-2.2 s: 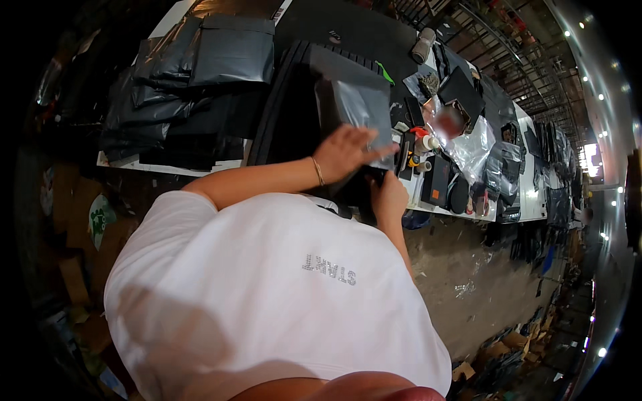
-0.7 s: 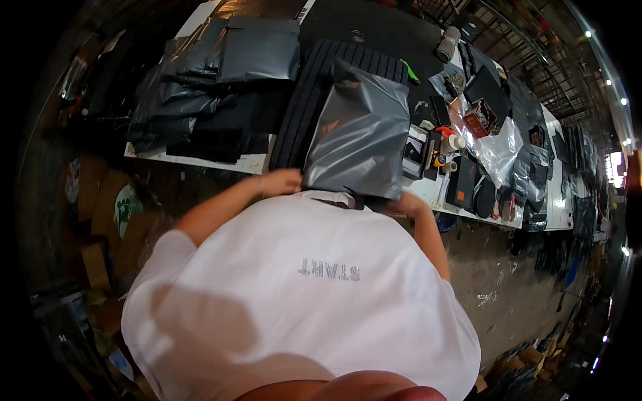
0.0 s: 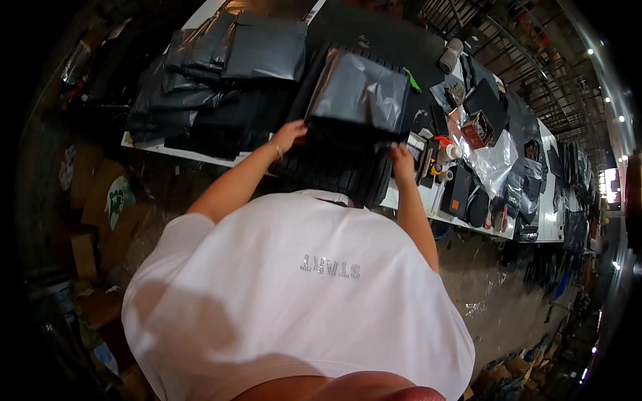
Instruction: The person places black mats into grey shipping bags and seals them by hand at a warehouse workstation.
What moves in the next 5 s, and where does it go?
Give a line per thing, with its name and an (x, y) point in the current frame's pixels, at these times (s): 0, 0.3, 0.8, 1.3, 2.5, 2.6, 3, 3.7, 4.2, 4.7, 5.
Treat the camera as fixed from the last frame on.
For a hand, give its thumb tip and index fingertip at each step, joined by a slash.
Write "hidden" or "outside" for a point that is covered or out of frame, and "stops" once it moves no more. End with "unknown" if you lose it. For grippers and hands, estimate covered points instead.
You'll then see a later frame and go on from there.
grey shipping bag: (359, 95) (349, 125) (352, 122) (353, 126) (344, 117) (351, 119) (308, 67) (271, 52) stops
black ribbed mat: (336, 165) (336, 165) (336, 165) (336, 165) (336, 165) (336, 165) (336, 165) (336, 165) (336, 165) (335, 151) (333, 142)
small metal logo badge: hidden hidden hidden hidden hidden hidden hidden (417, 146) (343, 130) hidden hidden
left hand: (306, 130)/(309, 130) (291, 155)/(290, 159) (290, 167)/(294, 162) (287, 146)/(309, 127) (307, 137)/(293, 121) (315, 135)/(302, 126) (267, 56)/(258, 52) (309, 187)/(330, 169) (312, 178)/(325, 165) (325, 135)/(333, 123) (319, 177)/(333, 154)
right hand: (390, 149)/(389, 155) (389, 188)/(395, 192) (295, 161)/(298, 154) (405, 273)/(406, 270) (367, 178)/(376, 160) (375, 178)/(380, 171) (413, 169)/(413, 160) (415, 148)/(417, 148) (351, 196)/(350, 163) (375, 147)/(376, 136) (374, 131)/(375, 115)

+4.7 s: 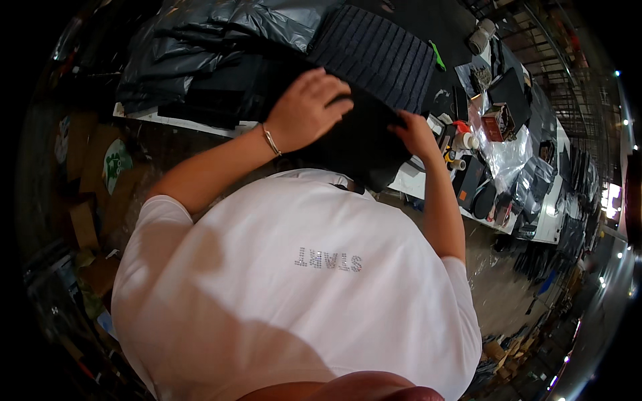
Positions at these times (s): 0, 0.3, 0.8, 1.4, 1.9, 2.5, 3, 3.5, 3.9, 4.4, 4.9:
black ribbed mat: (346, 130) (343, 111) (308, 98) (355, 117) (357, 117) (375, 121) (455, 151) (352, 146) (373, 144) (349, 138) hidden
grey shipping bag: hidden hidden hidden hidden (240, 74) (226, 59) (360, 33) (338, 41) (357, 52) (375, 57) (355, 90)
left hand: (338, 118)/(348, 106) (325, 151)/(343, 128) (340, 136)/(346, 118) (219, 87)/(225, 75) (220, 64)/(222, 60) outside (374, 83)/(391, 78) (339, 71)/(345, 66) (384, 103)/(393, 100) (305, 95)/(308, 88) (281, 142)/(286, 139)
right hand: (391, 129)/(393, 115) (390, 105)/(392, 87) (367, 144)/(379, 109) (373, 171)/(393, 155) (374, 171)/(393, 154) (381, 165)/(399, 157) (434, 186)/(448, 183) (390, 187)/(397, 171) (384, 166)/(399, 155) (406, 131)/(400, 134) (387, 178)/(388, 177)

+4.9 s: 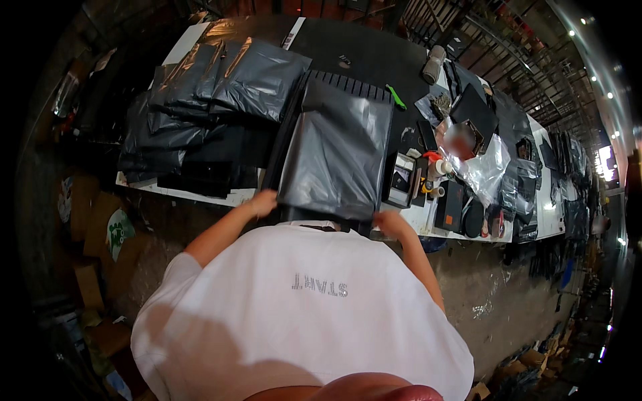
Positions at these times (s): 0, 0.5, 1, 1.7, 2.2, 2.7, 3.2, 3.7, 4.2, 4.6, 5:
grey shipping bag: (336, 148) (337, 139) (338, 156) (330, 157) (335, 156) (334, 149) (302, 89) (266, 69) stops
black ribbed mat: (346, 86) (346, 86) (346, 86) (346, 86) (346, 86) (346, 86) (346, 86) (346, 86) (346, 86) (332, 144) (327, 159)
small metal logo badge: hidden hidden hidden hidden hidden hidden hidden hidden (392, 158) (331, 167) hidden
left hand: (275, 203)/(280, 201) (286, 189)/(284, 189) (281, 197)/(282, 201) (272, 217)/(273, 215) (280, 193)/(298, 185) (285, 161)/(277, 154) (265, 78)/(247, 67) (307, 225)/(330, 199) (309, 215)/(320, 202) (316, 187)/(308, 187) (321, 202)/(335, 176)
right hand: (375, 223)/(377, 223) (382, 201)/(383, 199) (380, 233)/(384, 228) (347, 245)/(353, 250) (374, 227)/(359, 207) (366, 198)/(366, 183) (409, 201)/(411, 187) (403, 194)/(403, 194) (387, 168)/(394, 154) (349, 207)/(351, 201) (363, 140)/(367, 128)

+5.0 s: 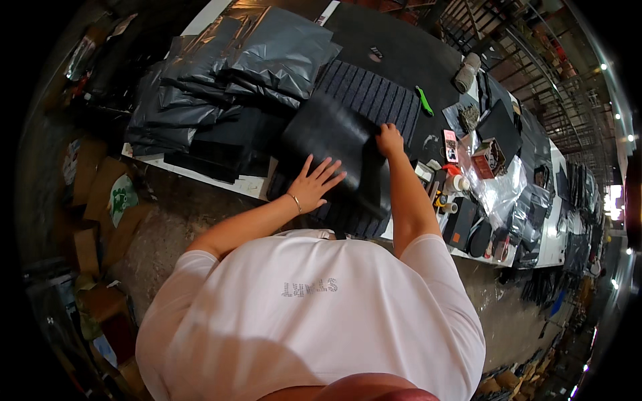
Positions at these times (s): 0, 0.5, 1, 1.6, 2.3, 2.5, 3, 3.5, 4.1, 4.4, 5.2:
black ribbed mat: (336, 155) (297, 153) (339, 167) (353, 156) (406, 166) (428, 176) (342, 181) (329, 187) (381, 189) (389, 184) (359, 194)
grey shipping bag: hidden hidden hidden (237, 125) (303, 65) (335, 58) (313, 87) (315, 100) (357, 105) (360, 107) (331, 114)
left hand: (326, 201)/(343, 176) (333, 176)/(330, 165) (220, 149)/(228, 134) (214, 101)/(218, 99) (276, 13)/outside (357, 89)/(373, 72) (343, 125)/(352, 119) (358, 143)/(370, 138) (326, 162)/(323, 160) (341, 151)/(333, 148) (334, 175)/(333, 171)
right hand: (376, 137)/(381, 125) (353, 201)/(364, 154) (363, 218)/(385, 202) (359, 209)/(381, 194) (398, 211)/(415, 201) (416, 222)/(434, 214) (386, 232)/(391, 221) (380, 212)/(392, 198) (392, 206)/(399, 202) (395, 191)/(406, 189) (375, 184)/(387, 178)

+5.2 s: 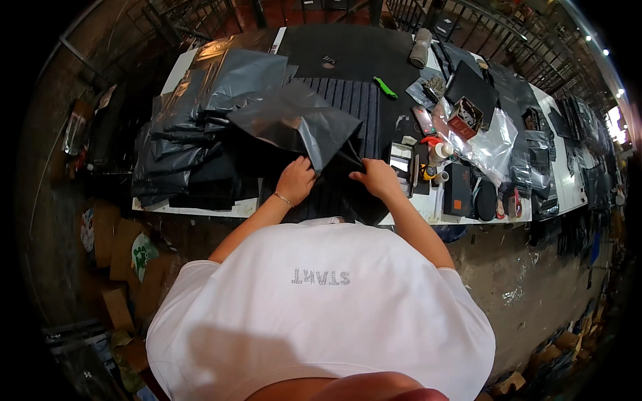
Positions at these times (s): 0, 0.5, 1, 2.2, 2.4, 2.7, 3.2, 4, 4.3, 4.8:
black ribbed mat: (336, 185) (311, 193) (304, 187) hidden hidden hidden hidden hidden hidden hidden
grey shipping bag: (296, 122) (308, 120) (305, 118) (321, 149) (325, 129) (332, 129) (337, 141) (326, 146) (327, 147) (328, 155)
left hand: (313, 176)/(312, 173) (275, 175)/(280, 172) (268, 171)/(273, 167) (262, 206)/(263, 205) (278, 167)/(278, 169) (279, 170)/(281, 170) (279, 198)/(279, 202) (285, 205)/(285, 208) (283, 205)/(285, 203) (271, 185)/(288, 171)
right hand: (352, 174)/(365, 166) (357, 174)/(359, 171) (340, 163)/(336, 162) (353, 221)/(355, 220) (358, 172)/(362, 174) (374, 174)/(375, 180) (312, 194)/(313, 186) (308, 207)/(312, 198) (293, 207)/(297, 204) (410, 243)/(409, 223)

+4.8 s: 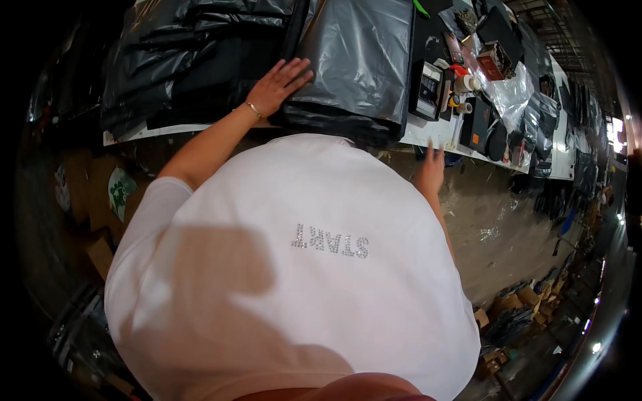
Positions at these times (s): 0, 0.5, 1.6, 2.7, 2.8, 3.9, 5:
grey shipping bag: (356, 60) (352, 50) (353, 44) (353, 44) (353, 44) (324, 0) outside
smartphone: (453, 49) (453, 49) (451, 52) (435, 51) (436, 51) (442, 46) (442, 46)
left hand: (282, 88)/(309, 72) (289, 70)/(287, 61) (314, 94)/(331, 70) (310, 95)/(329, 70) (311, 94)/(329, 69) outside (320, 129)/(336, 105)
right hand: (425, 168)/(428, 148) (393, 104)/(398, 101) (444, 59)/(460, 53) (436, 63)/(452, 54) (440, 64)/(452, 56) (426, 128)/(428, 122) (425, 104)/(428, 103)

